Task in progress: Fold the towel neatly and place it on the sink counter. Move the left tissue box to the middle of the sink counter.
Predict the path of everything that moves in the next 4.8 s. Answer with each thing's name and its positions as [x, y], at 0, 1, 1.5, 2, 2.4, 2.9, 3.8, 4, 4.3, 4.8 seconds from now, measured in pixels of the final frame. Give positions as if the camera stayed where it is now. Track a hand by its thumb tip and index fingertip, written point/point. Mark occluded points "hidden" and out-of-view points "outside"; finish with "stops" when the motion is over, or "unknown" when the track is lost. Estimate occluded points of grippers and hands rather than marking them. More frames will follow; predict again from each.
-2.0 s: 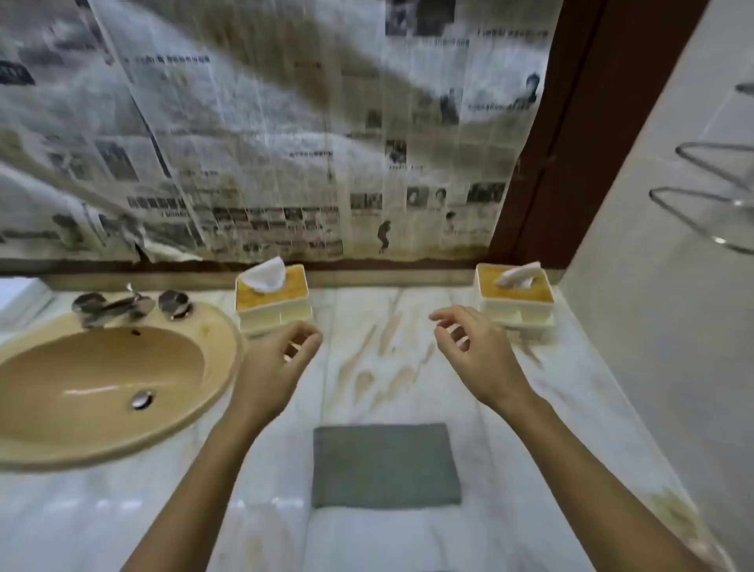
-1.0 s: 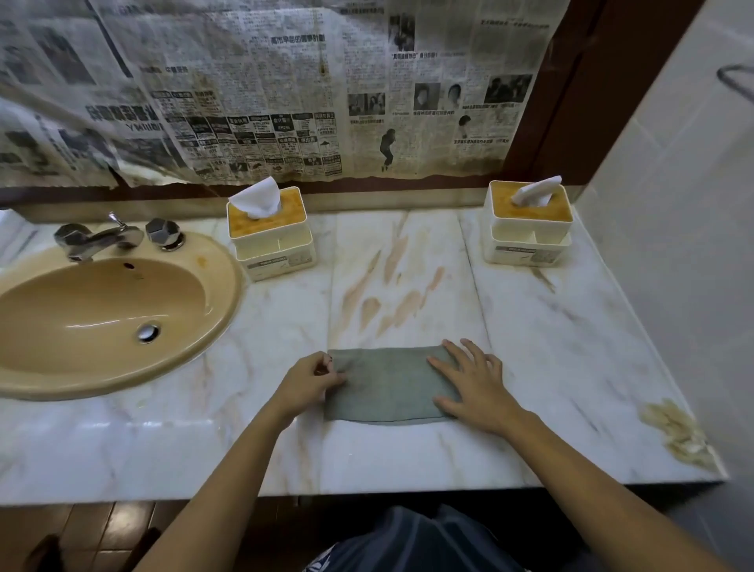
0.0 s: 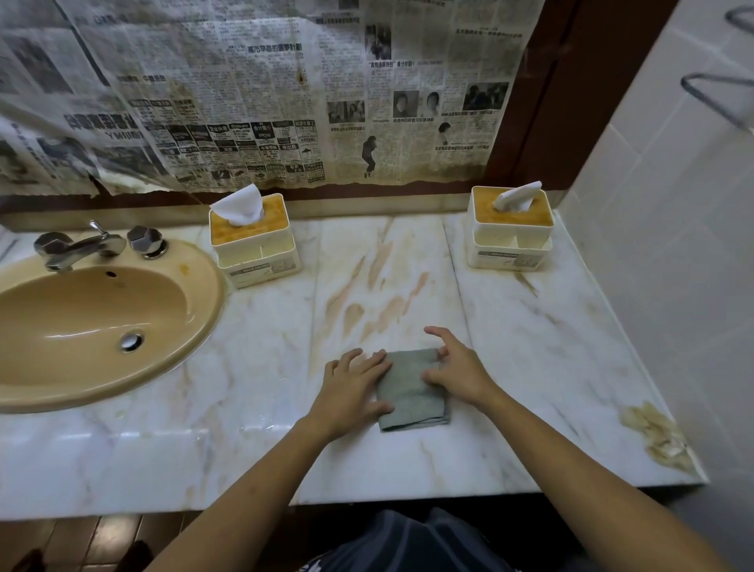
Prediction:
gray-green towel: [412, 389] [413, 390] [427, 395] stops
white tissue box with wooden lid: [254, 239] [254, 239] [254, 239] [254, 239] [252, 237] [255, 235] [333, 315] [334, 327] [334, 332] [334, 335]
left hand: [394, 404]/[389, 356] [392, 417]/[389, 354] [367, 347]/[371, 337] [220, 227]/[225, 228] [202, 225]/[214, 233] [211, 220]/[217, 224] [274, 300]/[290, 291] [274, 312]/[291, 303] [273, 312]/[280, 302] [366, 307]/[358, 311]
right hand: [426, 375]/[425, 330] [429, 389]/[425, 350] [416, 340]/[413, 331] [300, 219]/[300, 217] [284, 212]/[280, 224] [291, 208]/[284, 222] [385, 302]/[362, 298] [394, 319]/[372, 309] [404, 328]/[387, 313] [416, 380]/[422, 353]

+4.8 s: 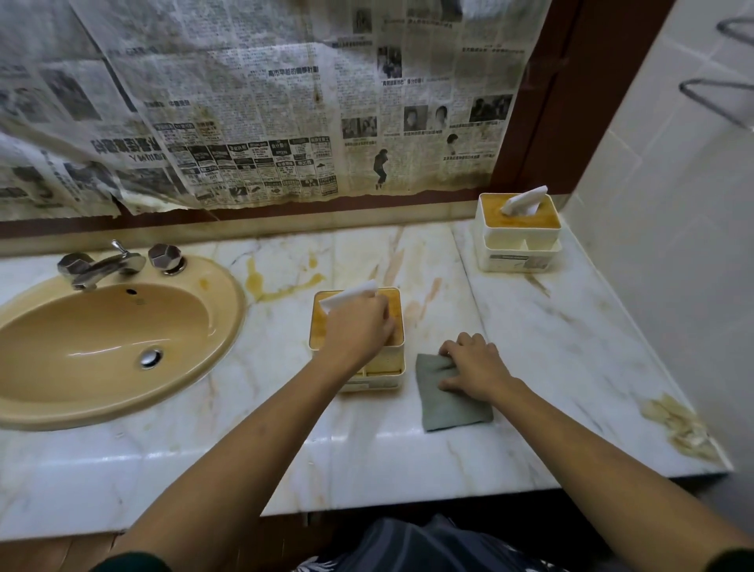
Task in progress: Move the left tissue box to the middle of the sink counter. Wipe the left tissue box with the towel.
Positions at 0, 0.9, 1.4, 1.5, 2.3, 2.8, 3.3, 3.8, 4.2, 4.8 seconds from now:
gray-green towel: [450, 393] [432, 355] [415, 310] [420, 297] [413, 272] [428, 278] [457, 309] [464, 313] [454, 317] [460, 318]
white tissue box with wooden lid: [358, 340] [358, 339] [378, 313] [378, 311] [380, 323] [379, 326] [371, 332] [361, 329] stops
left hand: [389, 310]/[382, 316] [381, 313]/[373, 310] [374, 287]/[376, 275] [376, 282]/[379, 270] [379, 285]/[383, 277] [379, 287]/[382, 278] [372, 298]/[370, 286] [355, 327]/[356, 320] [358, 289]/[346, 285] [356, 300]/[362, 299]
right hand: [438, 382]/[442, 355] [442, 340]/[430, 340] [399, 330]/[407, 298] [392, 325]/[410, 288] [410, 291]/[415, 260] [408, 311]/[408, 272] [486, 283]/[466, 286] [475, 296]/[469, 291] [465, 300]/[458, 296] [471, 301]/[463, 297]

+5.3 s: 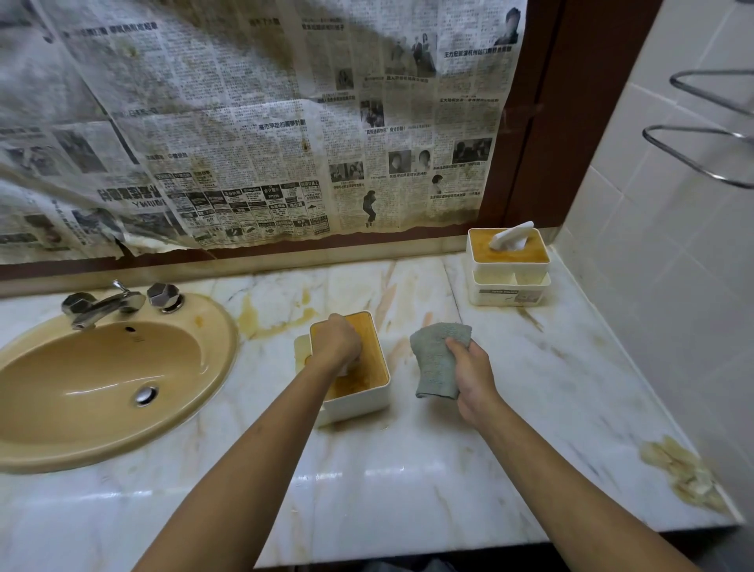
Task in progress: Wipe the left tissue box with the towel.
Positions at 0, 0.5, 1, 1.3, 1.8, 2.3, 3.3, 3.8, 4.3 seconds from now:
gray-green towel: [438, 359] [425, 369] [404, 341] [406, 313] [413, 307] [409, 323] [432, 357] [423, 362] [424, 365]
white tissue box with wooden lid: [346, 369] [361, 363] [370, 345] [369, 351] [366, 349] [361, 351] [337, 358] stops
left hand: [347, 339]/[347, 333] [354, 335]/[358, 329] [365, 314]/[369, 301] [365, 323]/[366, 309] [363, 322]/[364, 308] [361, 324]/[364, 306] [344, 352]/[368, 351] [359, 339]/[349, 343] [359, 338]/[349, 337]
right hand: [448, 340]/[440, 336] [437, 355]/[423, 348] [372, 374]/[379, 335] [391, 321]/[397, 289] [398, 332]/[399, 299] [386, 355]/[383, 318] [453, 330]/[436, 329] [442, 335]/[426, 340] [444, 338]/[427, 342]

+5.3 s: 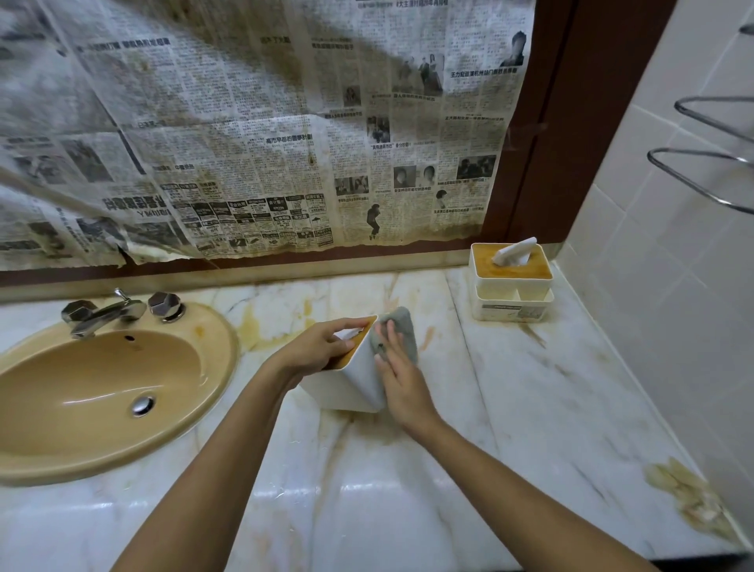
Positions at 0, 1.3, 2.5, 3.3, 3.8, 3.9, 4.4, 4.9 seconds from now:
gray-green towel: [397, 335] [401, 314] [433, 374] [435, 377] [432, 377] [422, 380] [409, 332] [413, 332]
left hand: [351, 339]/[373, 323] [356, 349]/[375, 326] [355, 349]/[347, 345] [361, 356]/[355, 336] [357, 366]/[357, 341] [352, 359]/[354, 335] [350, 344]/[359, 323] [351, 344]/[360, 318]
right hand: [376, 352]/[376, 320] [410, 318]/[396, 309] [454, 346]/[436, 345] [456, 350]/[438, 350] [443, 354]/[427, 353] [430, 360]/[416, 350] [391, 352]/[398, 316] [391, 357]/[394, 321]

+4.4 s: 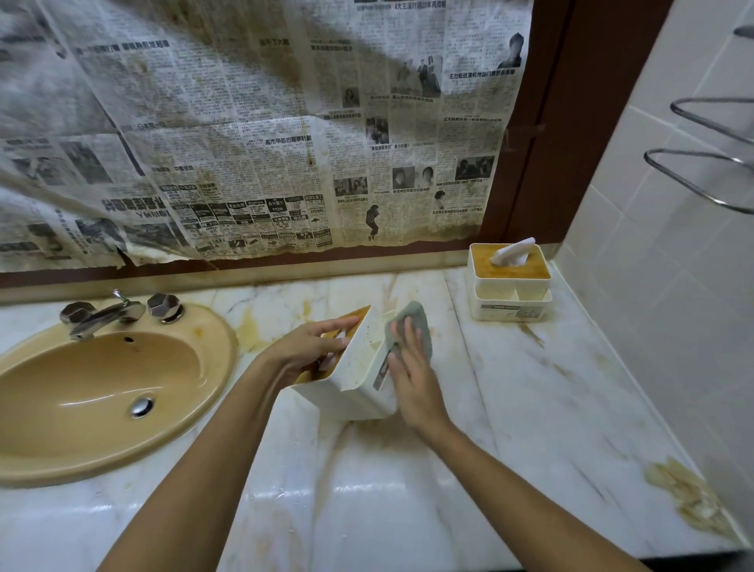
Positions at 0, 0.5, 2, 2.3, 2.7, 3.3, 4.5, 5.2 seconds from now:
gray-green towel: [409, 333] [412, 333] [440, 361] [444, 354] stops
white tissue box with wooden lid: [351, 366] [353, 359] [360, 353] [364, 354] stops
left hand: [350, 344]/[359, 324] [351, 344]/[360, 319] [354, 357]/[369, 349] [358, 354]/[378, 345] [347, 325]/[364, 305] [369, 334]/[371, 313] [378, 328]/[369, 328] [362, 312]/[362, 325]
right hand: [390, 352]/[398, 316] [391, 357]/[393, 321] [471, 327]/[451, 330] [474, 321]/[456, 320] [469, 318]/[449, 318] stops

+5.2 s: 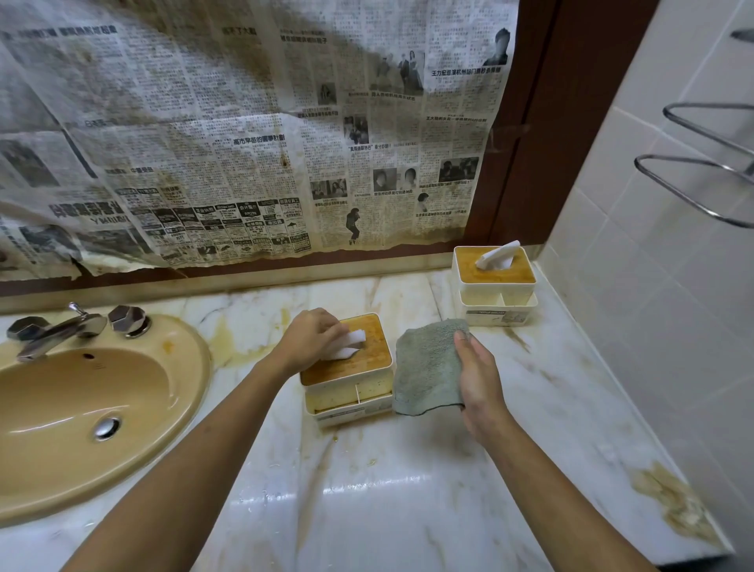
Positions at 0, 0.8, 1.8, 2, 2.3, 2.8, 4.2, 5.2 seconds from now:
gray-green towel: [429, 368] [377, 338] [368, 356] [358, 373] [332, 396] [320, 403] [331, 393] [374, 384]
left hand: [344, 324]/[344, 337] [354, 328]/[358, 323] [351, 370]/[346, 365] [326, 364]/[326, 363] [301, 377]/[296, 345] [301, 379]/[298, 345] [302, 377]/[298, 343] [300, 373]/[295, 340]
right hand: [456, 333]/[435, 334] [406, 315]/[392, 307] [372, 346]/[378, 336] [365, 364]/[367, 356] [347, 397]/[329, 387] [342, 413]/[329, 402] [348, 387]/[343, 381] [375, 397]/[367, 389]

